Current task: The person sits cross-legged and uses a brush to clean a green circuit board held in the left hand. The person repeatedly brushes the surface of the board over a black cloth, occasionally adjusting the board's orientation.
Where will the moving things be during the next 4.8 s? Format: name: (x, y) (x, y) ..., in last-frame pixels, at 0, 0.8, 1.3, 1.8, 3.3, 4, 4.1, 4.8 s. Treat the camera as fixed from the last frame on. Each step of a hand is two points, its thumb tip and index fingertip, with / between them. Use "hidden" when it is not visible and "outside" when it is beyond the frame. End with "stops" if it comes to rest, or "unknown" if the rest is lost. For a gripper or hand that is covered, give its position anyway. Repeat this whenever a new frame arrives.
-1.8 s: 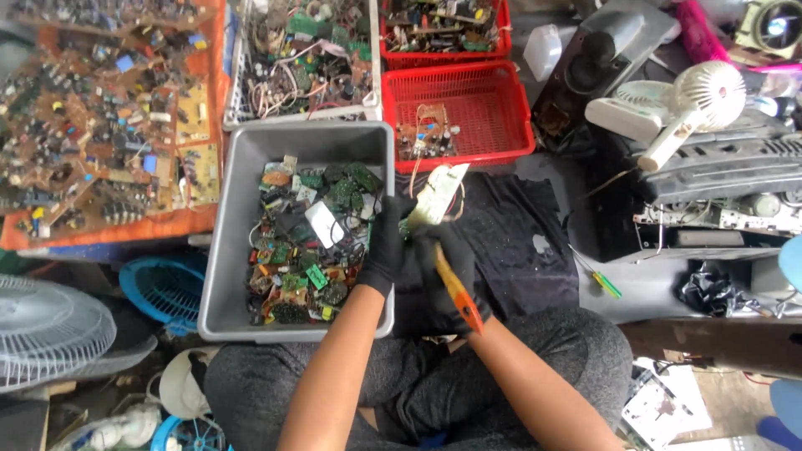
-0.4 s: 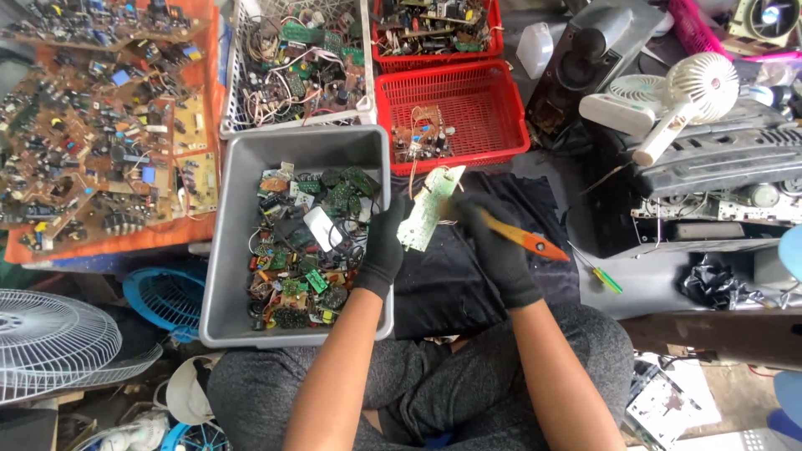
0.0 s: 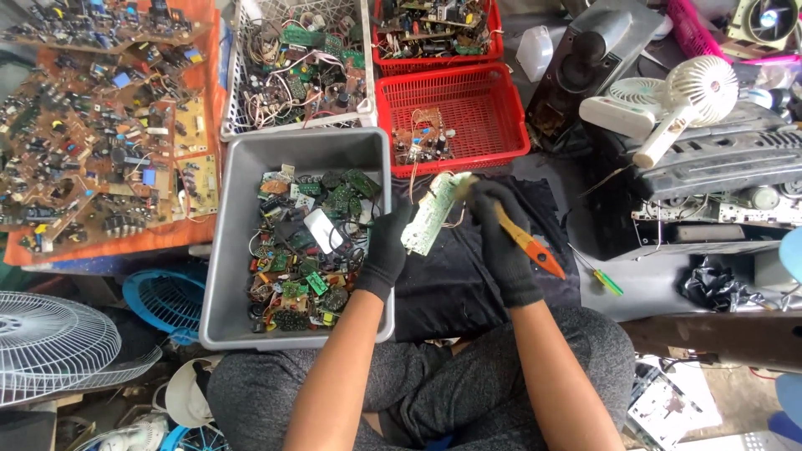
orange-handled brush: (513, 231) (514, 226) (498, 232) (488, 240) (464, 261) (476, 252) (469, 259) (473, 263)
left hand: (406, 226)/(416, 202) (411, 226)/(422, 208) (409, 223)/(416, 202) (405, 223)/(411, 201) (387, 194)/(415, 197) (392, 204)/(408, 231) (404, 224)/(402, 194) (410, 228)/(407, 199)
right hand: (476, 197)/(478, 188) (489, 192)/(488, 181) (450, 213)/(444, 223) (424, 235)/(423, 243) (412, 234)/(414, 230) (427, 221)/(433, 212) (420, 226)/(423, 221) (450, 240)/(427, 220)

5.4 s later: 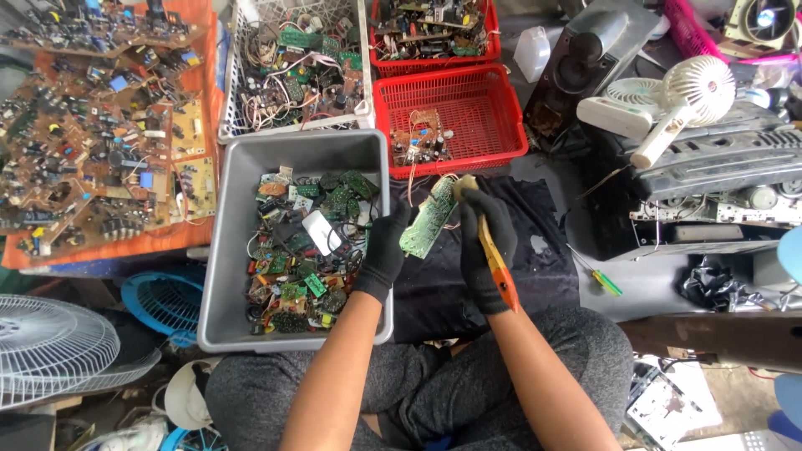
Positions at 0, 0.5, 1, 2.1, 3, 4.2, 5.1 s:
green circuit board with wires: (431, 217) (434, 214) (433, 208) (437, 203) (431, 207) (444, 205) (430, 205)
orange-handled brush: (490, 247) (505, 237) (489, 249) (486, 247) (480, 231) (482, 247) (465, 259)
left hand: (401, 205)/(404, 239) (413, 229)/(421, 212) (417, 225)/(420, 212) (414, 207)/(419, 205) (406, 220)/(418, 201) (411, 198)/(430, 198) (412, 217)/(413, 194)
right hand: (460, 206)/(466, 195) (460, 202)/(468, 188) (446, 230)/(444, 214) (448, 233)/(433, 213) (413, 225)/(430, 216) (417, 245)/(433, 230) (399, 257)/(410, 245)

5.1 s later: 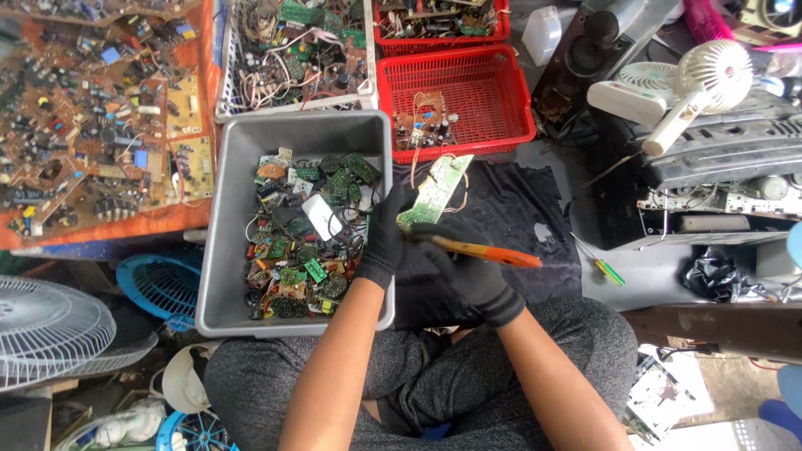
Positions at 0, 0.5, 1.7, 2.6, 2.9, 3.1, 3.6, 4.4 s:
orange-handled brush: (471, 249) (496, 236) (489, 233) (514, 209) (507, 218) (518, 212) (502, 230) (479, 236)
left hand: (417, 207)/(418, 183) (405, 208)/(414, 187) (400, 204)/(411, 183) (399, 188)/(417, 205) (404, 211)/(414, 184) (405, 211)/(417, 188) (401, 210)/(415, 187) (414, 213)/(425, 193)
right hand: (404, 246)/(416, 234) (434, 217)/(448, 201) (427, 239)/(433, 219) (461, 189)/(471, 170) (447, 204)/(457, 187) (470, 189)/(482, 171) (450, 206)/(454, 183) (448, 211)/(445, 192)

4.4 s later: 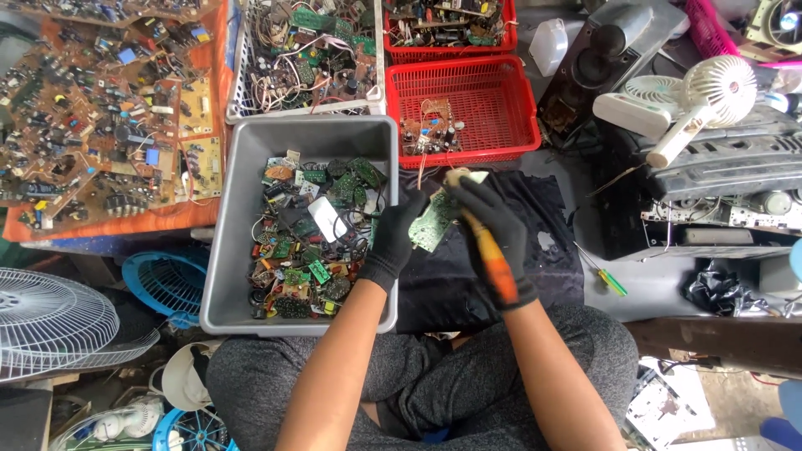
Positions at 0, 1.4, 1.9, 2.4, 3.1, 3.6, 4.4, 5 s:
orange-handled brush: (484, 239) (476, 253) (471, 258) (468, 251) (472, 252) (453, 281) (473, 275) (461, 280)
left hand: (418, 216)/(429, 197) (425, 219)/(426, 190) (414, 219)/(423, 194) (417, 219)/(428, 199) (409, 182)/(424, 195) (405, 184)/(418, 193) (427, 228)/(414, 194) (423, 224)/(411, 189)
right hand: (453, 214)/(450, 196) (442, 225)/(440, 204) (431, 236)/(437, 205) (437, 221)/(437, 203) (415, 245)/(419, 232) (410, 262)/(410, 246) (434, 252)/(427, 229) (418, 255)/(420, 232)

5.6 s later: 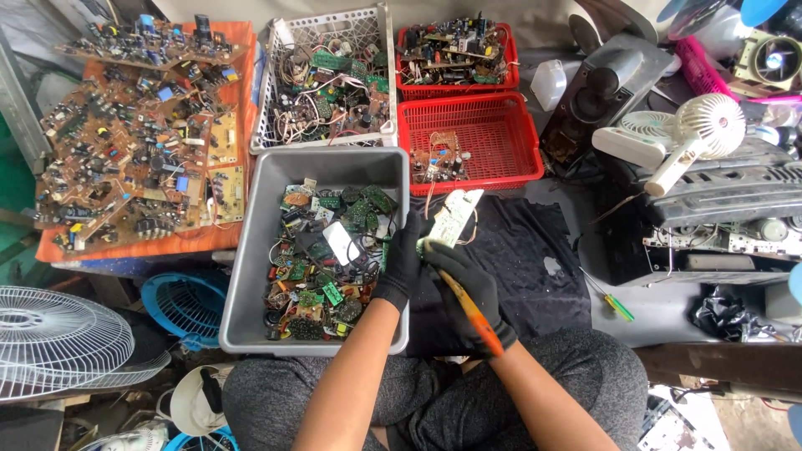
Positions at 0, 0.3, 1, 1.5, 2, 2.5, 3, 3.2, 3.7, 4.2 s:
orange-handled brush: (464, 298) (471, 303) (464, 305) (475, 296) (479, 296) (476, 298) (480, 289) (478, 295) (476, 290) (486, 287)
left hand: (420, 213)/(435, 219) (431, 220)/(428, 211) (423, 214)/(436, 219) (437, 238)/(422, 213) (438, 243)/(425, 215) (438, 243)/(427, 216) (444, 244)/(428, 215) (425, 214)/(439, 217) (417, 216)/(433, 220) (411, 207)/(432, 210)
right hand: (424, 277)/(423, 260) (436, 271)/(432, 250) (431, 273)/(428, 257) (431, 275)/(434, 253) (441, 267)/(441, 251) (439, 268)/(436, 249) (432, 264)/(436, 252) (445, 261)/(445, 245) (425, 274)/(434, 252) (434, 267)/(440, 247)

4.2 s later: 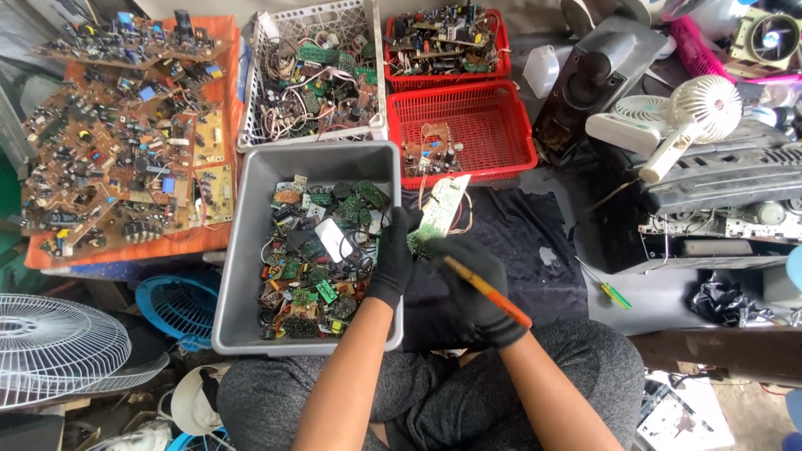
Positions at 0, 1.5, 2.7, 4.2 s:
orange-handled brush: (477, 283) (464, 268) (461, 277) (470, 266)
left hand: (400, 202)/(423, 204) (409, 211)/(422, 199) (414, 237)/(409, 203) (400, 204)/(427, 201)
right hand: (424, 264)/(430, 243) (426, 240)/(426, 221) (425, 248)/(421, 227) (417, 251)/(420, 226)

